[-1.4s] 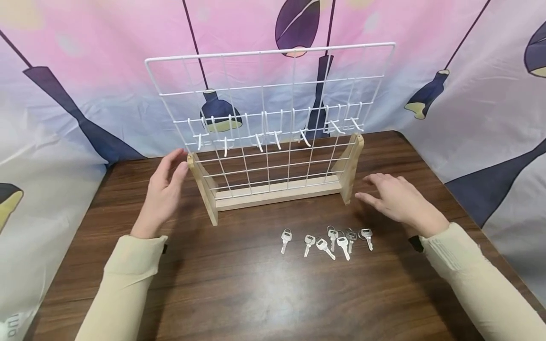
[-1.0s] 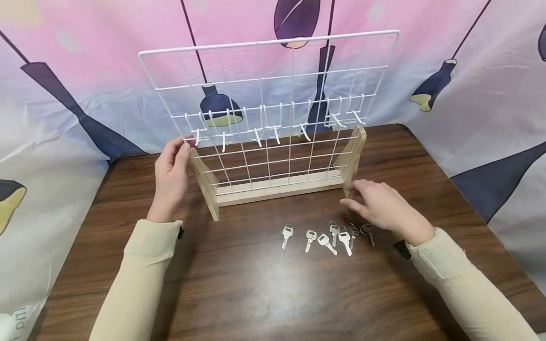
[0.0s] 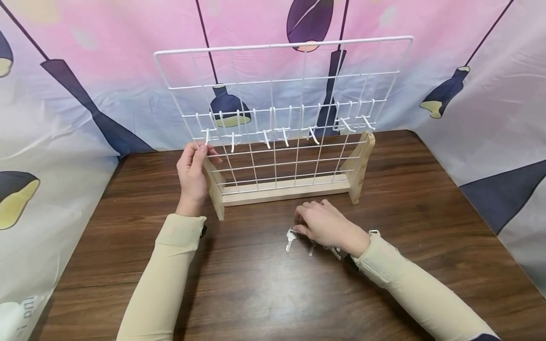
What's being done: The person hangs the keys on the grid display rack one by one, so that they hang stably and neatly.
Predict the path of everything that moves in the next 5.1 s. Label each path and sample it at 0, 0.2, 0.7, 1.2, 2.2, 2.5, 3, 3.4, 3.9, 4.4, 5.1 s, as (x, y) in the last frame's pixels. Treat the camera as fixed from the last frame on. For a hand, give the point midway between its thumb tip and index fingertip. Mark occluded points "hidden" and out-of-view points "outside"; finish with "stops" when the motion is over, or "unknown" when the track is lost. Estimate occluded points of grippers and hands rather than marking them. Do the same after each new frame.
silver key with ring: (290, 239) (291, 240) (289, 241) (288, 240) (288, 241) (289, 241) (289, 241) (284, 241) (273, 231) (265, 223) (256, 216)
right hand: (289, 227) (287, 229) (286, 235) (284, 234) (284, 236) (284, 235) (284, 234) (280, 234) (267, 226) (262, 221) (250, 214)

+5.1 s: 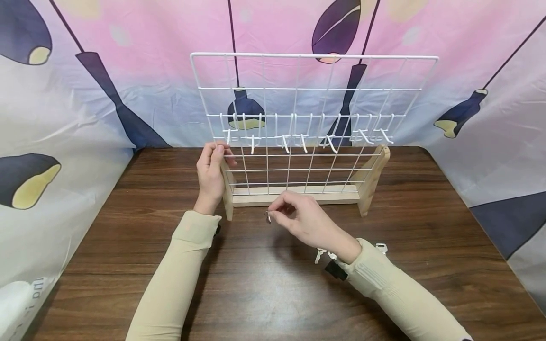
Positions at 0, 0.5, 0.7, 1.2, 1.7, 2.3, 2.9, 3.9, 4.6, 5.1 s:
silver key with ring: (269, 218) (262, 205) (259, 200) (249, 188) (245, 177) (235, 167) (228, 159) (224, 155) (227, 151) (230, 154)
right hand: (263, 215) (256, 203) (253, 195) (244, 182) (238, 170) (232, 162) (226, 157) (223, 151) (226, 153) (233, 167)

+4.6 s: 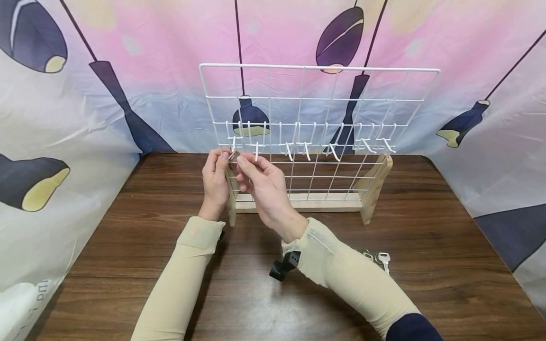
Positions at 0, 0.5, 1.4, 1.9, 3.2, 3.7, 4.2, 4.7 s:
right hand: (231, 159) (238, 172) (275, 207) (302, 237) (317, 254) stops

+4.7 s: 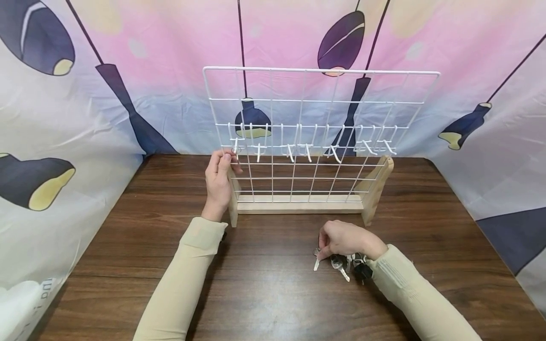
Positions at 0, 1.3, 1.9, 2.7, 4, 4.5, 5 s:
silver key with ring: (317, 260) (309, 259) (307, 254) (294, 228) (268, 201) (261, 189) (258, 180)
right hand: (314, 254) (308, 247) (305, 245) (290, 228) (263, 194) (257, 181) (256, 172)

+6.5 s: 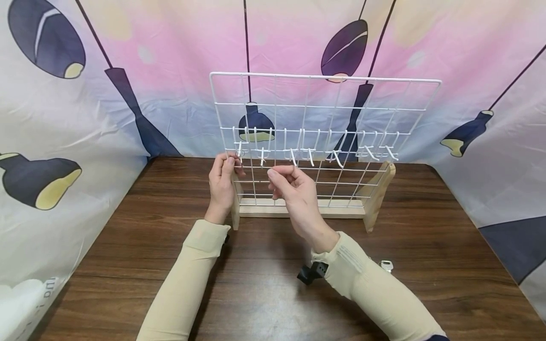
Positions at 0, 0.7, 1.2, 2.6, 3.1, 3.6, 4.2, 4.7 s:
right hand: (263, 172) (303, 188) (322, 203) (329, 263) stops

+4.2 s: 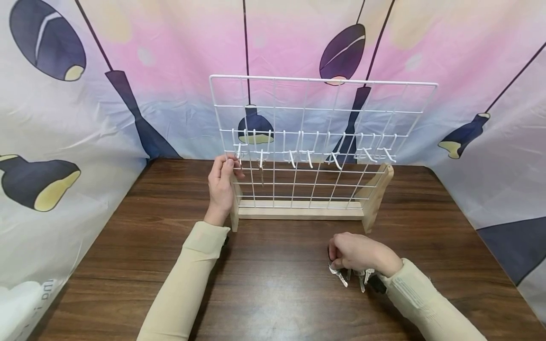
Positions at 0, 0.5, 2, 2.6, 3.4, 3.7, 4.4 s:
silver key with ring: (338, 274) (338, 274) (333, 274) (323, 257) (318, 252) (319, 253) (319, 243)
right hand: (327, 265) (327, 265) (328, 261) (318, 249) (316, 244) (317, 244) (317, 237)

